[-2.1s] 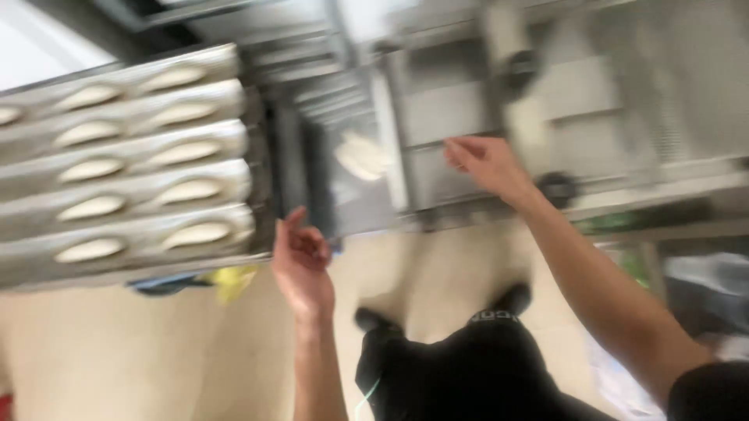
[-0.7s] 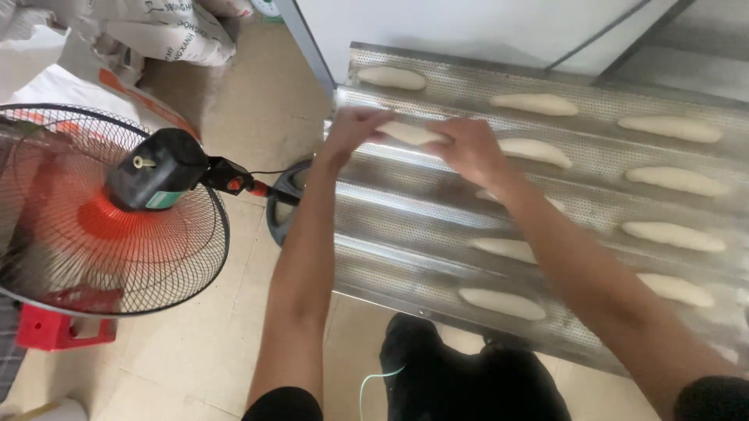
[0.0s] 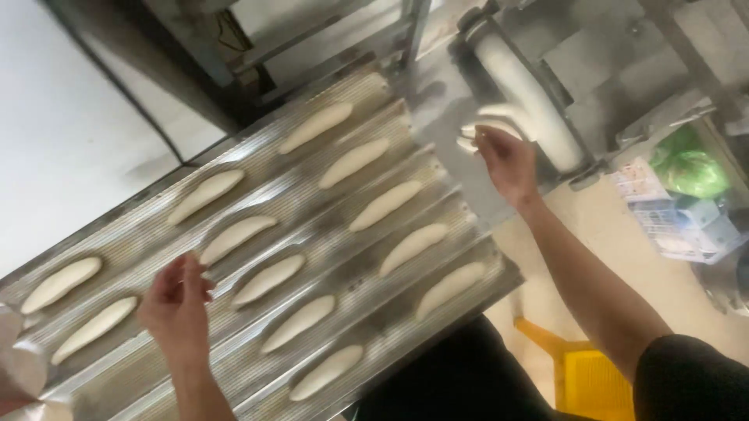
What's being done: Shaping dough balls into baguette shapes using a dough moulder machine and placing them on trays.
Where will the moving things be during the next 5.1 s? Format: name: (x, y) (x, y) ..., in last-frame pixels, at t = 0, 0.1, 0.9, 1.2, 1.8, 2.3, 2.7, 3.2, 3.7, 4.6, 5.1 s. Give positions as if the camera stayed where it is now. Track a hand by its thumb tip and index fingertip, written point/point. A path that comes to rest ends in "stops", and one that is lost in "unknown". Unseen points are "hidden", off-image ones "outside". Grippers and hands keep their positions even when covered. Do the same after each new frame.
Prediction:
shaped dough roll: hidden hidden (486, 110) (471, 147) (153, 354) (134, 375) stops
shaped dough roll: hidden hidden hidden hidden hidden hidden (483, 107) (496, 99) (325, 291) outside outside
left hand: (194, 262)/(191, 258) (238, 246)/(234, 241) (425, 179)/(421, 171) (432, 182)/(403, 160) (145, 338)/(145, 330) (123, 350)/(96, 362) (333, 225)/(327, 218) (483, 147)/(474, 142) (313, 305)/(306, 280) (151, 419)/outside (457, 242)/(447, 229)
right hand: (474, 143)/(473, 130) (492, 144)/(492, 133) (487, 128)/(494, 111) (482, 131)/(475, 139) (202, 327)/(188, 309) (284, 216)/(280, 209) (503, 112)/(507, 100) (503, 109)/(506, 90) (363, 288)/(337, 266) (458, 129)/(454, 115) (493, 119)/(501, 110)

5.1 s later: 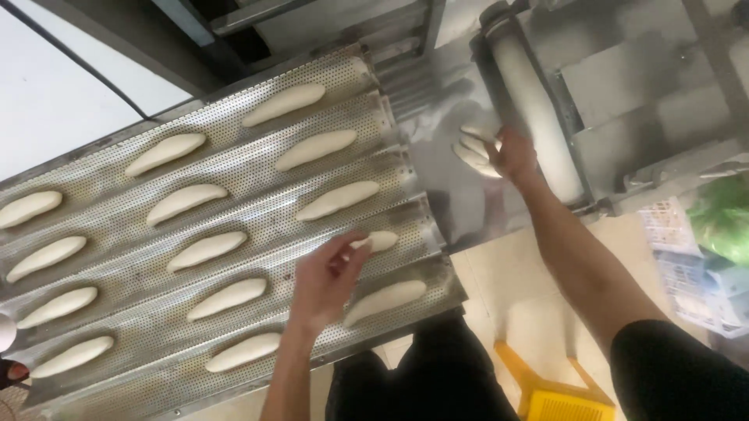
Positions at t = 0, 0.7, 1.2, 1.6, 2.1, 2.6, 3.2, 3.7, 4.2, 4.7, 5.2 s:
shaped dough roll: (481, 137) (230, 298) (110, 345) (41, 379) hidden hidden hidden hidden hidden hidden hidden
perforated metal baguette tray: hidden hidden hidden hidden outside outside outside outside (208, 352) (212, 283) (228, 314)
left hand: (365, 251)/(364, 235) (223, 291)/(233, 270) (107, 329)/(99, 325) outside outside outside outside outside outside outside (345, 323)/(347, 315)
right hand: (485, 143)/(498, 136) (258, 300)/(236, 285) (142, 340)/(122, 343) (89, 396)/(71, 405) outside outside outside (357, 369)/(378, 346) (392, 271)/(409, 267) (440, 212)/(442, 212) (489, 219)/(503, 214)

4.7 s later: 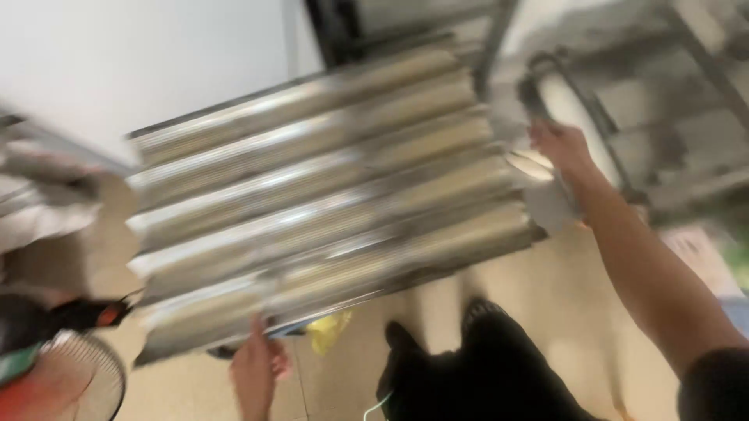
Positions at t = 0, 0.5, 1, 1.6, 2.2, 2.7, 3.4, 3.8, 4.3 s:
perforated metal baguette tray: (328, 199) (335, 232) stops
shaped dough roll: hidden (561, 168) (605, 83) (448, 101) (437, 80) (426, 92) stops
shaped dough roll: hidden (564, 172) (564, 172) (564, 172) (564, 172) (566, 166) (478, 123) (463, 123) (491, 136)
left hand: (260, 323)/(280, 335) (493, 165)/(484, 174) (615, 52)/(564, 60) (443, 87)/(435, 89) (414, 81)/(405, 81) (501, 107)/(495, 109) (453, 128)/(443, 131) (424, 136)/(400, 149) outside
right hand: (537, 131)/(535, 139) (566, 169)/(576, 168) (630, 72)/(605, 73) (475, 91)/(467, 75) (497, 69)/(493, 52) (573, 164)/(568, 164) (491, 137)/(484, 117) (483, 131)/(476, 114) outside

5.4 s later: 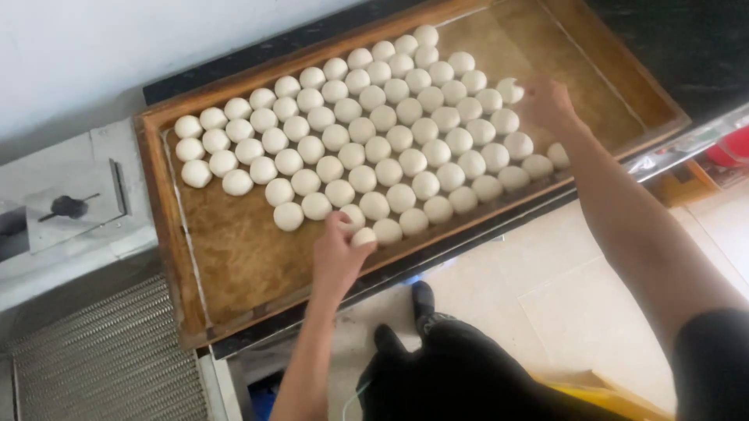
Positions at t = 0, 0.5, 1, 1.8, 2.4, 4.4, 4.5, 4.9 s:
round dough ball: (509, 90) (394, 144) (339, 163) (37, 321) hidden hidden hidden hidden
round dough ball: (351, 218) hidden hidden (50, 358) (16, 335) hidden hidden hidden
round dough ball: (364, 240) hidden hidden (101, 372) (100, 338) hidden hidden hidden
round dough ball: hidden hidden hidden hidden hidden (362, 91) (312, 132) (45, 316)
round dough ball: hidden hidden hidden hidden hidden (224, 162) (195, 165) (80, 364)
left hand: (371, 247)/(348, 226) (283, 264)/(286, 261) unknown
right hand: (514, 111)/(515, 87) (402, 150)/(401, 126) (330, 170)/(325, 147) (29, 312)/(33, 302) (35, 329)/(36, 316) (362, 90)/(362, 82) (310, 143)/(314, 127) (52, 326)/(42, 306)

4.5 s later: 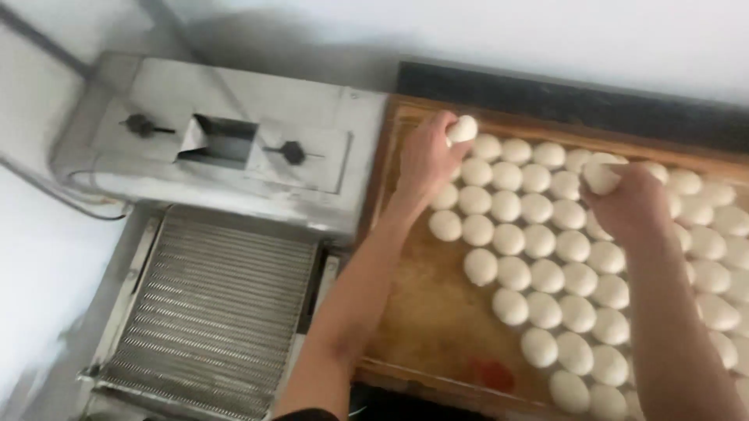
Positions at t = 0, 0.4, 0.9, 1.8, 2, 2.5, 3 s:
round dough ball: (602, 174) (243, 184) hidden hidden hidden hidden hidden
round dough ball: (462, 129) (250, 254) (250, 211) hidden hidden hidden hidden
round dough ball: hidden (255, 294) (279, 257) (236, 173) hidden hidden hidden
left hand: (461, 144)/(450, 128) (247, 258)/(246, 241) (228, 229)/(261, 214) (229, 274)/(249, 256) (212, 300)/(195, 279) outside outside
right hand: (590, 186)/(606, 169) (245, 200)/(244, 172) (244, 214)/(248, 194) (317, 136)/(318, 126) (374, 123)/(373, 121) (140, 420)/(149, 406) outside/(166, 409)

